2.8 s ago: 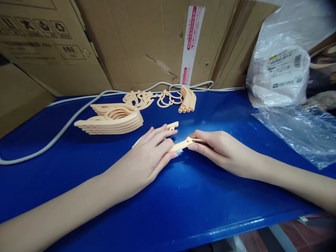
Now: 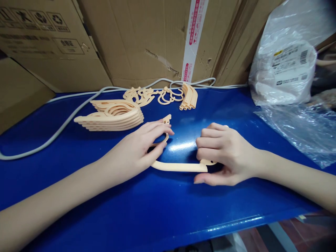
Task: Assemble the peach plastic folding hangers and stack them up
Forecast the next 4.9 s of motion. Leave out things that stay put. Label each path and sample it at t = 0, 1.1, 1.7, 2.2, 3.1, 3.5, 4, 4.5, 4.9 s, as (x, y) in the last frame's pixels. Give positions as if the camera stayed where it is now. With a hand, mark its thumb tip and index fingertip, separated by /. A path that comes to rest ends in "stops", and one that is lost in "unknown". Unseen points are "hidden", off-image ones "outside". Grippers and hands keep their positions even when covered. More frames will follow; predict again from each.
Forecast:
peach plastic folding hanger: (176, 166) (171, 169) (166, 160) (174, 152) (179, 154) (174, 141) (175, 142) (130, 93) (102, 99)
left hand: (168, 143)/(173, 138) (166, 139)/(170, 126) (169, 144)/(169, 132) (153, 138)/(172, 133) (172, 166)/(180, 137) (169, 154)/(175, 122) (175, 159)/(176, 122) (138, 118)/(135, 75) (98, 108)/(100, 83)
right hand: (192, 180)/(207, 165) (193, 193)/(182, 171) (195, 166)/(179, 163) (198, 139)/(191, 143) (191, 157)/(182, 138) (193, 139)/(201, 148) (194, 139)/(202, 148) (190, 134)/(183, 132) (184, 148)/(172, 131)

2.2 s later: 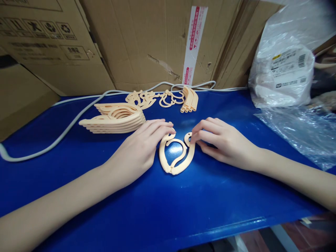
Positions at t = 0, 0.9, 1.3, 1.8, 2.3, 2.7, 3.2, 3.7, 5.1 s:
peach plastic folding hanger: (176, 154) (181, 156) (176, 144) (177, 144) (135, 99) (108, 103) (113, 110) (115, 111) (110, 111)
left hand: (156, 140)/(174, 135) (174, 167)/(182, 140) (172, 156)/(177, 125) (177, 161)/(179, 126) (144, 122)/(140, 82) (104, 112)/(106, 88) (107, 118)/(110, 99) (111, 119)/(113, 100) (101, 103)/(99, 97)
right hand: (200, 141)/(192, 145) (193, 159)/(184, 140) (194, 142)/(203, 150) (196, 142)/(203, 150) (192, 136)/(185, 135) (186, 150)/(174, 133) stops

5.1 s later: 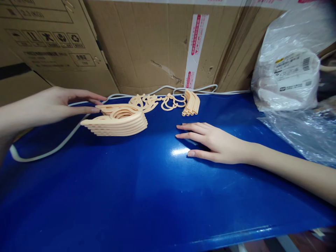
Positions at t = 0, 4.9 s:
left hand: (106, 108)/(104, 102) (141, 130)/(150, 111)

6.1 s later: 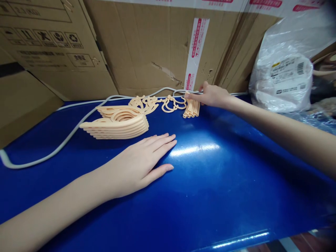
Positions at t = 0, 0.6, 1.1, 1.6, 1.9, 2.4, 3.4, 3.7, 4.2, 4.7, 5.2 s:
curved peach hanger arm: hidden hidden (200, 108) (200, 108) (203, 110) (225, 124) (181, 160) (187, 162) (187, 162) stops
curved peach hanger arm: hidden (202, 104) (205, 105) (204, 108) (207, 110) (228, 122) (179, 155) (184, 154) stops
peach plastic hanger hook: hidden hidden hidden hidden hidden hidden hidden hidden (170, 103) (171, 104) (193, 128)
right hand: (186, 96)/(200, 92) (197, 99)/(200, 93) (196, 101)/(199, 95) (200, 101)/(203, 97) (200, 102)/(204, 96) (216, 122)/(221, 123) (181, 158)/(186, 154) (186, 104)/(186, 105) (177, 102)/(177, 102) (179, 116)/(179, 117) (196, 140)/(200, 142)

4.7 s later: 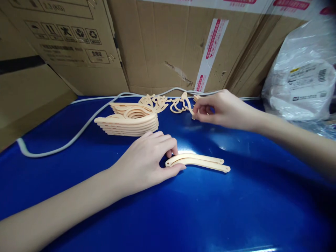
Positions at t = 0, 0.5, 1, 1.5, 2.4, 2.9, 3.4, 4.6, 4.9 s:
peach plastic hanger hook: (188, 104) (209, 130) (205, 133) (208, 129) (209, 128) (211, 129) (212, 130) stops
peach hanger connector piece: hidden hidden hidden hidden (153, 99) (157, 97) (173, 86) (195, 128) (195, 128)
left hand: (183, 164)/(173, 160) (186, 163)/(177, 159) (191, 162)/(176, 159) (161, 70)/(144, 85) (154, 99)/(143, 100) (160, 102)/(145, 101) (170, 98)/(157, 98) (193, 131)/(182, 131) (195, 130)/(191, 127)
right hand: (196, 117)/(195, 118) (212, 142)/(216, 145) (207, 141)/(216, 144) (210, 136)/(219, 139) (215, 134)/(217, 139) (216, 135)/(218, 140) (217, 137)/(219, 141) stops

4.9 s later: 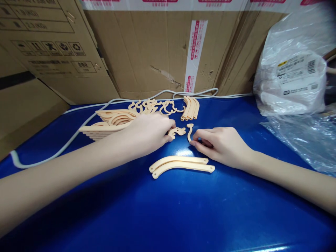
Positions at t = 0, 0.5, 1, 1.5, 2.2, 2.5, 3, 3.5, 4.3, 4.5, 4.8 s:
curved peach hanger arm: (183, 166) (183, 166) (183, 166) (182, 166) (188, 165) (190, 167) (196, 176) (202, 162) (135, 165) (148, 156) (158, 159)
peach plastic hanger hook: (190, 134) (189, 136) (192, 140) (193, 141) (197, 142) (198, 143) (196, 135) (190, 133) (188, 135) stops
peach hanger connector piece: (175, 132) (174, 133) (167, 140) stops
left hand: (172, 134)/(171, 131) (170, 132)/(170, 129) (167, 170)/(170, 157) (162, 171)/(167, 169) (167, 170)/(164, 170) (169, 173)/(166, 173) (171, 175)/(169, 177) (165, 169)/(162, 172) (144, 131)/(147, 151) (154, 145)/(154, 165) (165, 168)/(151, 174)
right hand: (193, 142)/(196, 144) (193, 143)/(197, 146) (198, 133)/(194, 133) (194, 134)/(188, 133) (196, 133)/(190, 132) (195, 135)/(194, 135) (184, 147)/(187, 145) (182, 148)/(184, 148) (183, 148)/(183, 151) (183, 149)/(183, 152) (182, 154)/(183, 151)

